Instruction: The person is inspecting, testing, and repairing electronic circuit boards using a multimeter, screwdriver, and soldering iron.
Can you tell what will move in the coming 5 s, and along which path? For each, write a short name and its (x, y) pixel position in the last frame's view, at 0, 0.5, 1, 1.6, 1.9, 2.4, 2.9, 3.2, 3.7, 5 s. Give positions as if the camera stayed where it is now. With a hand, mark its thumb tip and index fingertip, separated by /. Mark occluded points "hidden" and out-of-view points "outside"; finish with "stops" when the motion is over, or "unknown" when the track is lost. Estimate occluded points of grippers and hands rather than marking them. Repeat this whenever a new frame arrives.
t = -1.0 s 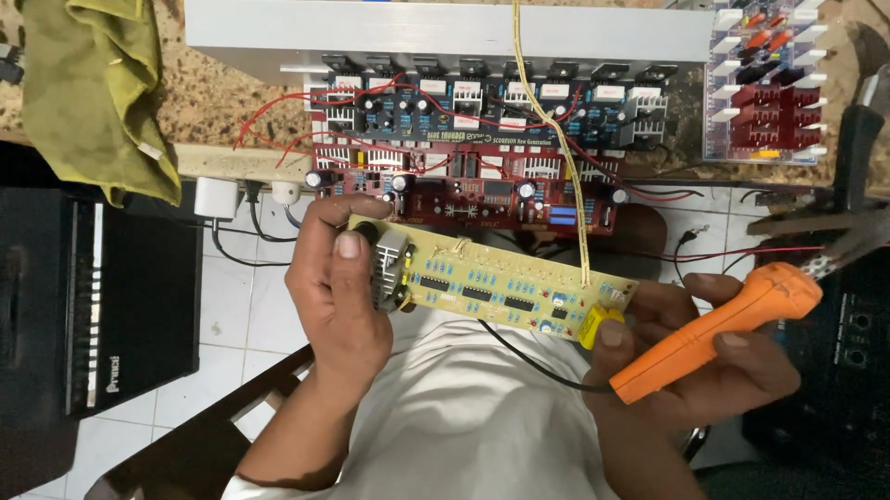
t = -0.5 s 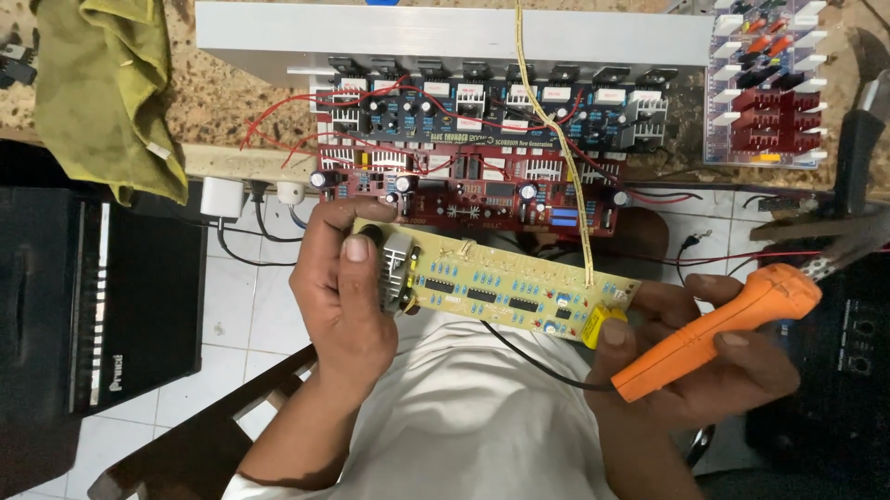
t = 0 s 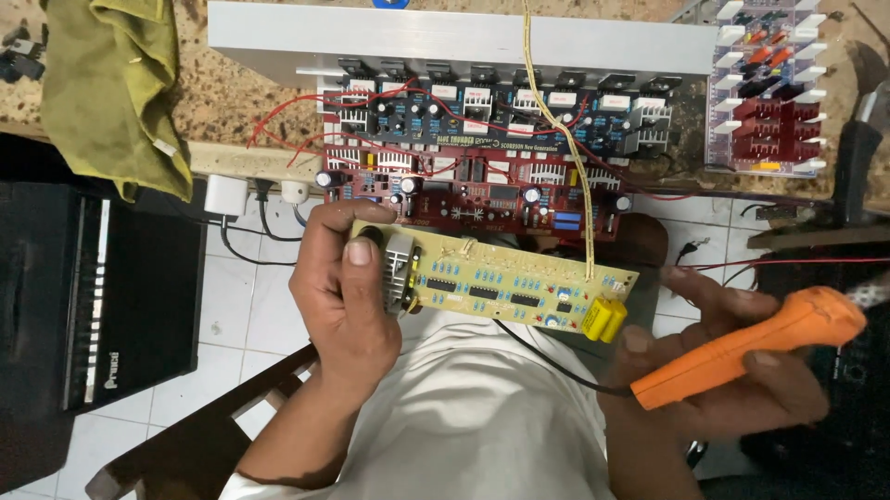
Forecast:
yellow circuit board: (501, 282) (499, 279) (496, 280) (483, 278) (499, 255) (506, 227) (531, 226) (536, 233) (530, 240) (538, 236)
orange-handled soldering iron: (793, 328) (735, 359) (688, 344) (612, 312) (686, 355) (706, 348) (765, 352) (780, 354) (754, 336) (768, 347)
left hand: (358, 242)/(387, 220) (364, 242)/(390, 220) (372, 245)/(394, 222) (384, 248)/(404, 222) (359, 230)/(396, 203) (353, 232)/(385, 188) (359, 218)/(406, 188) (363, 216)/(412, 188) (340, 248)/(384, 201) (365, 234)/(393, 185)
right hand: (744, 357)/(772, 292) (675, 395)/(683, 280) (571, 377)/(655, 319) (522, 360)/(568, 361) (582, 386)/(647, 348) (575, 365)/(655, 379) (684, 381)/(706, 351) (720, 382)/(756, 308) (709, 360)/(718, 296) (723, 367)/(716, 310)

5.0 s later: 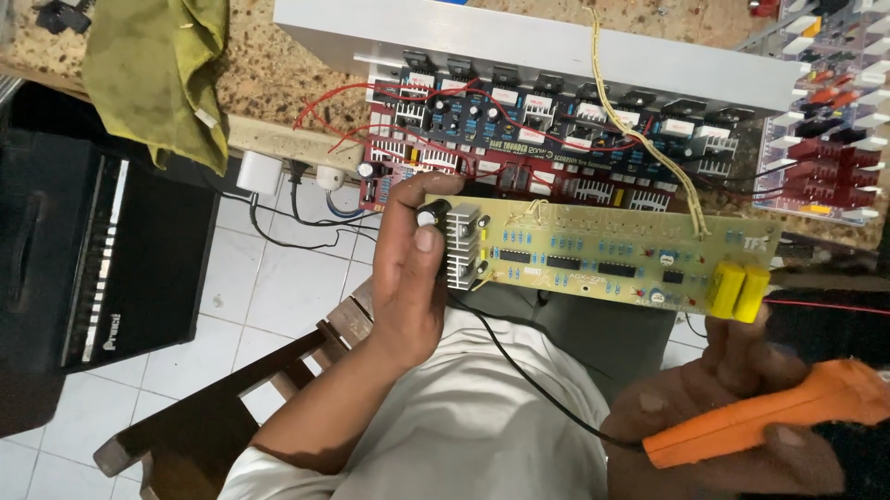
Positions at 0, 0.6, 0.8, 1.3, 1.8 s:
yellow circuit board: (595, 256) (557, 250) (547, 247) (553, 254) (551, 255)
orange-handled soldering iron: (820, 396) (764, 358) (746, 356) (768, 369) (768, 371)
left hand: (425, 234)/(450, 186) (449, 261)/(424, 195) (449, 258)/(421, 189) (432, 248)/(417, 179) (428, 241)/(417, 177)
right hand: (771, 410)/(764, 350) (683, 382)/(745, 342) (700, 389)/(714, 332) (625, 382)/(729, 402) (626, 384)/(727, 404)

